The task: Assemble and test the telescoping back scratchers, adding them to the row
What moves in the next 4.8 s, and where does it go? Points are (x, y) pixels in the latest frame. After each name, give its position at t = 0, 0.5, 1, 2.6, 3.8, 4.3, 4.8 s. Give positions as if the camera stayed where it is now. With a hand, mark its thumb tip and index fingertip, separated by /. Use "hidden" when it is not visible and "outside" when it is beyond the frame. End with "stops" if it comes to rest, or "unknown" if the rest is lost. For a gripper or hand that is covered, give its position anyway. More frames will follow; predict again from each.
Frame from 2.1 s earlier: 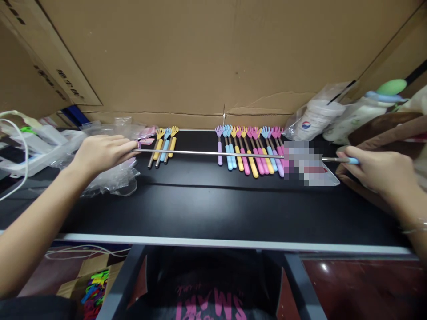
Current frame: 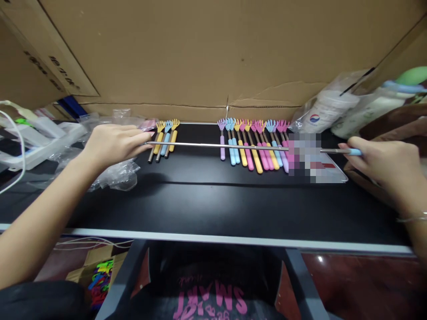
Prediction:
blue telescoping back scratcher: (250, 148) (244, 150) (242, 154) (255, 152) (247, 154) (245, 162) (242, 170)
left hand: (150, 144)/(139, 147) (136, 145)/(127, 150) (176, 152)/(163, 153) (162, 150)/(152, 150) (167, 150)/(157, 152) (218, 164)/(204, 165) (233, 173)/(220, 174)
right hand: (339, 155)/(356, 156) (344, 158)/(357, 155) (305, 160)/(308, 158) (336, 157)/(354, 157) (317, 158)/(324, 157) (273, 163)/(270, 160) (251, 167)/(249, 167)

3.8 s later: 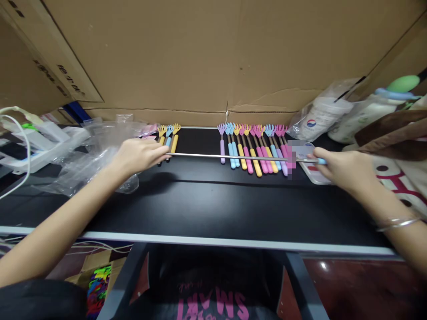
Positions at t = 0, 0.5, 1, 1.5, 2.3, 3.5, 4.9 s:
blue telescoping back scratcher: (246, 157) (244, 166) (241, 173) (239, 172) (238, 172) (237, 176) (217, 175)
left hand: (168, 154)/(158, 156) (218, 168)/(204, 169) (232, 176)/(219, 177) (231, 175)/(223, 172) (222, 172)/(211, 169) (212, 179)/(212, 171) (205, 161)/(213, 155)
right hand: (314, 162)/(320, 160) (271, 167)/(268, 163) (250, 170)/(248, 170) (245, 171)/(246, 170) (245, 177)/(250, 173) (256, 181)/(252, 175) (230, 207)/(218, 189)

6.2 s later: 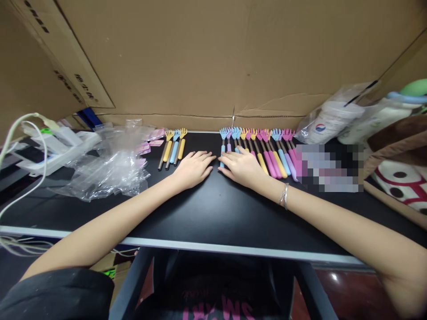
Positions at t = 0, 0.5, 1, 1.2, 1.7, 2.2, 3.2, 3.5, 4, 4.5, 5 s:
yellow scratcher claw with metal shaft: (179, 145) (179, 145) (179, 145) (179, 145) (179, 145) (181, 145) (197, 172) (205, 182) (209, 187) (207, 184) (207, 177)
yellow handle grip: (181, 148) (181, 148) (181, 148) (181, 148) (181, 148) (184, 148) (201, 170) (210, 180) (215, 184) stops
left hand: (212, 167)/(215, 157) (212, 167)/(217, 158) (212, 168)/(216, 158) (212, 167)/(215, 157) (183, 150)/(181, 140) (188, 150)/(184, 143) (203, 158)/(203, 158) (211, 167)/(212, 167) (217, 170)/(218, 169) (213, 168)/(215, 167) (210, 166)/(213, 167)
right hand: (220, 167)/(220, 160) (222, 165)/(221, 158) (235, 190)/(228, 185) (246, 200)/(234, 192) (253, 209)/(237, 193) (253, 209)/(237, 193) (252, 211)/(236, 193) (251, 205)/(238, 194) (231, 207)/(218, 191) (224, 209)/(212, 195) (227, 210)/(220, 199)

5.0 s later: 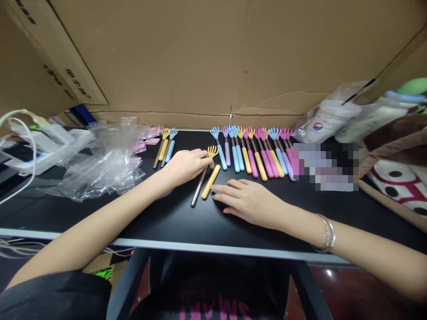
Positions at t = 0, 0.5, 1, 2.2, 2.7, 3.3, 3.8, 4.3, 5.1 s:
yellow scratcher claw with metal shaft: (203, 176) (208, 173) (209, 175) (214, 182) (216, 176) (208, 167) (209, 161) (211, 163) (211, 165)
yellow handle grip: (211, 181) (213, 180) (223, 182) (269, 189) (273, 187) (273, 166) (267, 172) (271, 171) (268, 174)
left hand: (207, 165)/(210, 166) (204, 169)/(210, 167) (205, 172)/(211, 168) (216, 184)/(214, 179) (216, 178)/(215, 175) (216, 169)/(222, 166) (214, 164)/(218, 160) (218, 167)/(223, 161) (217, 170)/(224, 163)
right hand: (223, 210)/(216, 198) (222, 210)/(210, 191) (228, 203)/(228, 198) (267, 196)/(277, 189) (271, 190)/(273, 190) (263, 171)/(258, 172) (259, 175)/(255, 173) (261, 173)/(259, 172) (260, 177)/(255, 172)

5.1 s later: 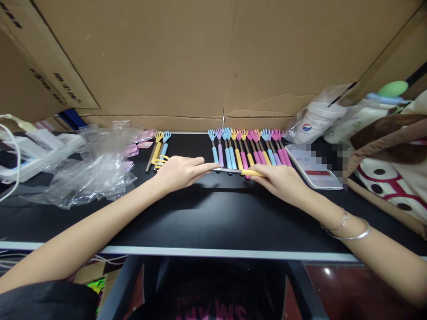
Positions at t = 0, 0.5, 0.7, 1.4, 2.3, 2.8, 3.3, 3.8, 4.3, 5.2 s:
yellow scratcher claw with metal shaft: (202, 167) (200, 167) (201, 169) (204, 172) (201, 171) (202, 171) (203, 175) stops
left hand: (208, 172)/(216, 164) (209, 172)/(216, 164) (210, 173)/(217, 166) (212, 175)/(219, 170) (213, 176)/(219, 168) (213, 176)/(216, 171) (214, 178)/(216, 176) (214, 179)/(214, 173) (217, 178)/(219, 176) (216, 180)/(216, 174)
right hand: (251, 178)/(248, 173) (249, 179)/(242, 175) (250, 179)/(246, 175) (254, 175)/(250, 172) (251, 179)/(247, 172) (253, 178)/(250, 173) (250, 181)/(251, 176) (248, 184)/(245, 179) (251, 178)/(253, 175) (246, 185)/(244, 182)

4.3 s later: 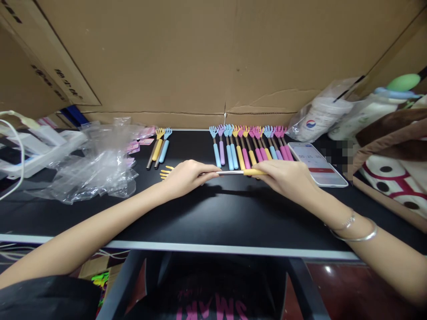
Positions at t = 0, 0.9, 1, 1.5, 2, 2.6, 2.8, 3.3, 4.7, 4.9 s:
left hand: (218, 175)/(220, 173) (217, 176)/(218, 170) (218, 177)/(219, 170) (220, 178)/(224, 176) (221, 180)/(225, 178) (221, 181)/(225, 179) (222, 180)/(224, 179) (217, 179)/(222, 176) (219, 178)/(223, 176) (221, 180)/(224, 184)
right hand: (253, 175)/(255, 172) (248, 182)/(246, 179) (249, 181)/(247, 176) (253, 177)/(252, 173) (251, 179)/(248, 173) (251, 180)/(248, 174) (250, 181)/(248, 174) (250, 180)/(252, 174) stops

